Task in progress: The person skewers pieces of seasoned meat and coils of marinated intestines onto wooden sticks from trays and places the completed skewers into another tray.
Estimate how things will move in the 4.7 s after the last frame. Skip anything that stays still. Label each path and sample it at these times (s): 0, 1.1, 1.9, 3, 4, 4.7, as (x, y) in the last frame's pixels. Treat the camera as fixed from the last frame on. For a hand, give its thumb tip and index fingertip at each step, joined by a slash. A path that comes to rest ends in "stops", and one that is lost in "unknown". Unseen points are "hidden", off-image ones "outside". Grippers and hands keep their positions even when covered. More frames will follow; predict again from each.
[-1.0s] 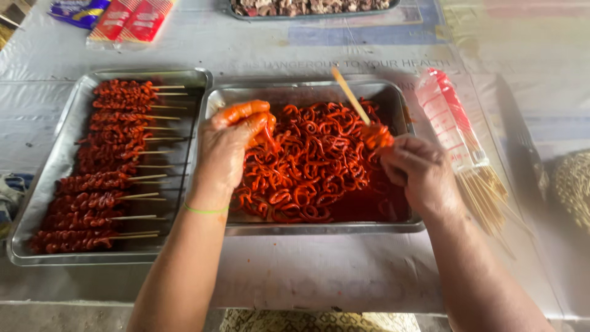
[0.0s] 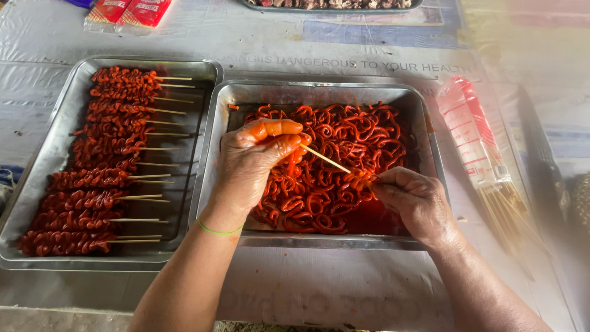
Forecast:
wooden skewer with red intestine coils: (348, 172) (361, 164) (358, 163) (363, 158) (360, 162) (351, 165)
strand of red marinated intestine: (293, 157) (297, 152) (303, 150) (303, 157) (300, 154) (306, 152)
left hand: (292, 139)/(295, 125) (291, 135)/(298, 132) (289, 137)/(296, 128) (298, 146)/(304, 140) (291, 139)/(296, 134) (301, 139)/(306, 129)
right hand: (378, 187)/(373, 186) (390, 182)/(391, 174) (384, 183)/(385, 176) (392, 173)/(393, 166) (389, 177)/(394, 171) (376, 184)/(374, 178)

